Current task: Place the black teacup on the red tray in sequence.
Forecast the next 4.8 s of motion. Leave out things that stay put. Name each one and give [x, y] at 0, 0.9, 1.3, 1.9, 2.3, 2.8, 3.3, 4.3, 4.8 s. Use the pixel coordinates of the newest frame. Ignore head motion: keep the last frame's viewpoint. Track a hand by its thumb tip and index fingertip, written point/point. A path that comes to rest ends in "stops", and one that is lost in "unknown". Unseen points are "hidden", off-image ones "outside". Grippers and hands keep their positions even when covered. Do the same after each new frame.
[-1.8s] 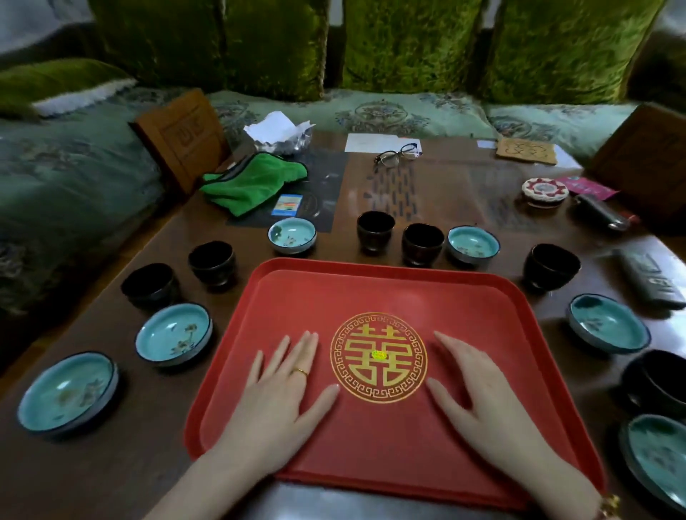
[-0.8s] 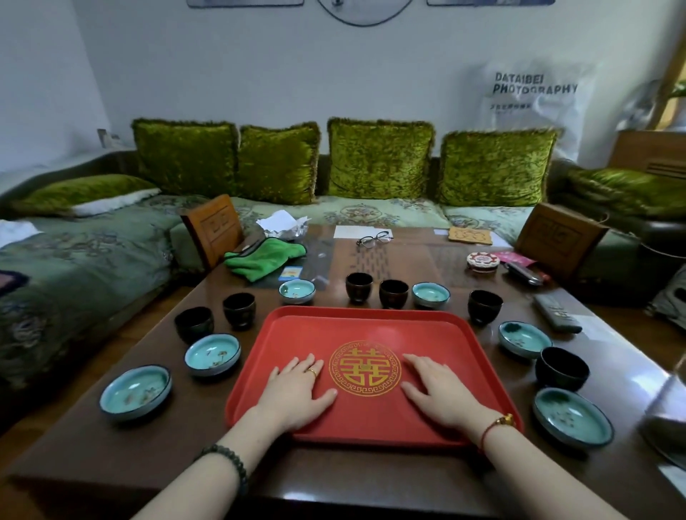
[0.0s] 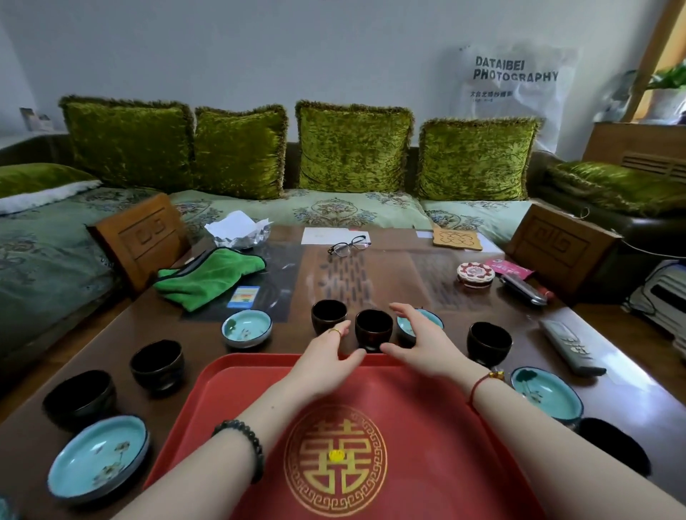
black teacup: [373, 329] [422, 323] [444, 358] [442, 367] stops
black teacup: [614, 445] [614, 445] [614, 445] [614, 445] [614, 445] [614, 445] [608, 454] [545, 395] [468, 417]
left hand: [365, 348]/[351, 314] [407, 340]/[406, 304] [428, 381]/[428, 341] [427, 391]/[424, 348] [442, 387]/[423, 334] [575, 438]/[550, 374] [596, 474]/[569, 413] [526, 407]/[526, 371] [448, 437]/[452, 400]
right hand: [381, 345]/[387, 303] [413, 339]/[426, 285] [435, 378]/[447, 321] [434, 387]/[448, 327] [475, 380]/[493, 315] [603, 426]/[633, 360] [596, 475]/[618, 410] [532, 425]/[556, 369] [457, 447]/[474, 391]

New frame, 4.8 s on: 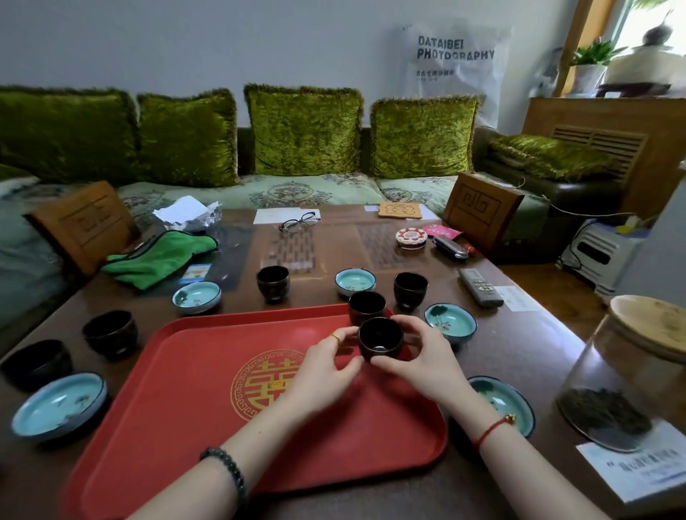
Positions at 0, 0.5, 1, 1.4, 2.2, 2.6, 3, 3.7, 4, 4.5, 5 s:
black teacup: [409, 291] [409, 291] [409, 291] [409, 291] [411, 285] [420, 250] [412, 312] [398, 397] [397, 398] [409, 403] [409, 403]
left hand: [362, 355]/[367, 328] [360, 365]/[367, 332] [352, 344]/[353, 311] [377, 293]/[373, 266] [406, 285]/[400, 270] [416, 256]/[409, 232] [412, 332]/[401, 293] [397, 423]/[385, 377] [396, 423]/[384, 376] [359, 394]/[354, 358] [259, 292]/[252, 266]
right hand: [370, 362]/[384, 319] [370, 369]/[383, 327] [385, 334]/[398, 300] [410, 293]/[425, 263] [405, 297]/[419, 269] [409, 267]/[424, 231] [402, 343]/[415, 294] [394, 432]/[398, 368] [390, 426]/[402, 365] [396, 398]/[410, 325] [299, 292]/[310, 245]

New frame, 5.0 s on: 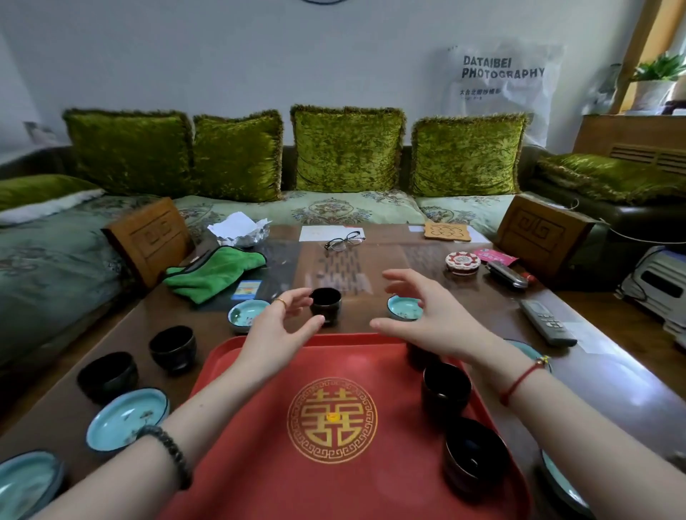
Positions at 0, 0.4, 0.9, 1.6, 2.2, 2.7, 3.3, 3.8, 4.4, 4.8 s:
black teacup: [326, 305] [326, 305] [325, 303] [372, 303] [376, 340] stops
left hand: [322, 319]/[314, 291] [313, 309]/[304, 283] [316, 311]/[313, 293] [365, 312]/[361, 288] [370, 349]/[365, 324] [370, 352]/[365, 322] [285, 345]/[277, 306] [119, 371]/[107, 326] [99, 390]/[79, 350] [105, 384]/[92, 347]
right hand: [367, 324]/[376, 273] [327, 313]/[342, 276] [318, 318]/[331, 293] [366, 325]/[374, 291] [371, 358]/[381, 323] [375, 360]/[378, 319] [321, 338]/[321, 299] [157, 383]/[165, 332] [92, 390]/[113, 347] [97, 379]/[111, 337]

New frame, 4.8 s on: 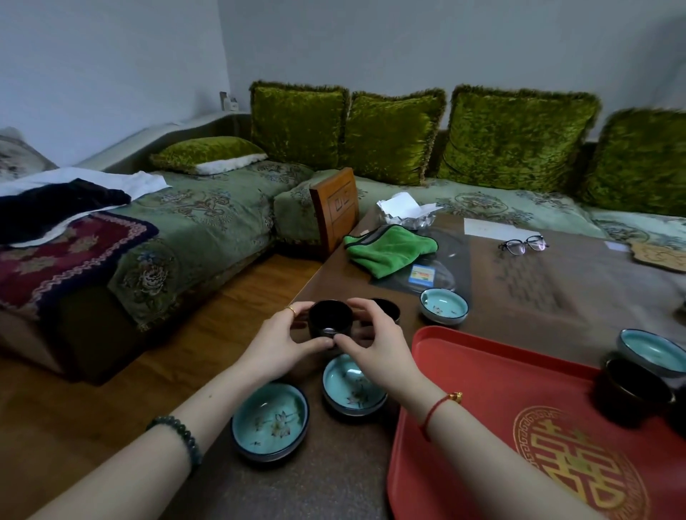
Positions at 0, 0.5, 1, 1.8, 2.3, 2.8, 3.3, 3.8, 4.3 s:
black teacup: [330, 322] [440, 323] [616, 408] [650, 450] [666, 460] [677, 463] stops
left hand: [335, 340]/[320, 300] [449, 354]/[434, 304] [628, 442]/[603, 381] [671, 492]/[652, 431] [673, 494]/[648, 431] outside/[657, 428] [642, 460]/[601, 386] [420, 339]/[400, 293] [383, 328]/[361, 293]
right hand: [334, 334]/[344, 297] [447, 345]/[459, 304] [633, 438]/[645, 388] [663, 476]/[679, 424] outside outside/[682, 400] outside/[674, 376] [459, 376]/[464, 314] [382, 338]/[397, 294]

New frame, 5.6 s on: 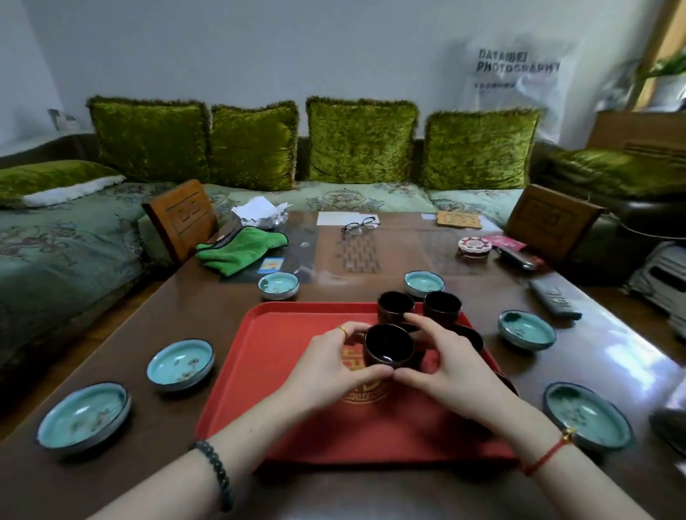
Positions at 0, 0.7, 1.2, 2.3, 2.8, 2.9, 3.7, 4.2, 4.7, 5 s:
black teacup: [507, 386] [507, 386] [493, 399] [479, 393] stops
black teacup: [388, 348] [413, 384] stops
left hand: [393, 370]/[380, 329] [420, 406]/[404, 359] [421, 412]/[405, 359] [401, 346]/[391, 309] [404, 352]/[397, 317] [405, 352]/[398, 316] [401, 308]/[389, 285] [402, 309]/[389, 285] [447, 324]/[432, 284] [458, 422]/[420, 337]
right hand: [389, 372]/[398, 308] [416, 405]/[420, 333] [486, 437]/[505, 345] [481, 353]/[486, 316] [467, 352]/[466, 321] [466, 351]/[465, 320] [442, 313]/[443, 285] [442, 312]/[447, 283] [508, 335]/[508, 289] [478, 419]/[484, 340]

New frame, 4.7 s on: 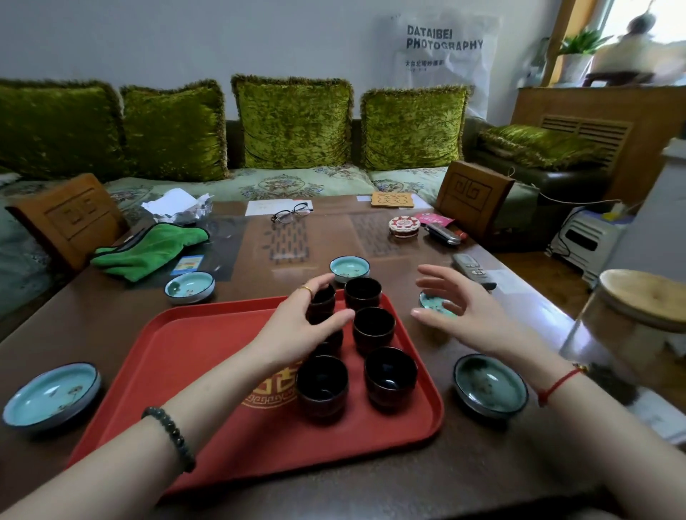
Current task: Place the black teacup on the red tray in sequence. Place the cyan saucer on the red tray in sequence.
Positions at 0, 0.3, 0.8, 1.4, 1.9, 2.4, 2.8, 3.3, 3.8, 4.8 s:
cyan saucer: [490, 386] [490, 386] [490, 386] [490, 386] [496, 385] [432, 301] [282, 271] [252, 304] [247, 313] [217, 319]
left hand: [351, 312]/[339, 271] [355, 417]/[324, 330] [355, 417]/[326, 336] [492, 398]/[464, 332] [481, 397]/[452, 342] [405, 311]/[397, 269] [266, 285]/[262, 253] [241, 319]/[234, 291] [247, 332]/[240, 296] [58, 372]/[32, 313]
right hand: [408, 317]/[412, 270] [383, 407]/[389, 324] [376, 406]/[389, 320] [492, 414]/[512, 329] [491, 425]/[512, 341] [425, 342]/[445, 253] [280, 304]/[298, 228] [250, 328]/[262, 268] [246, 338]/[252, 279] [75, 391]/[86, 300]

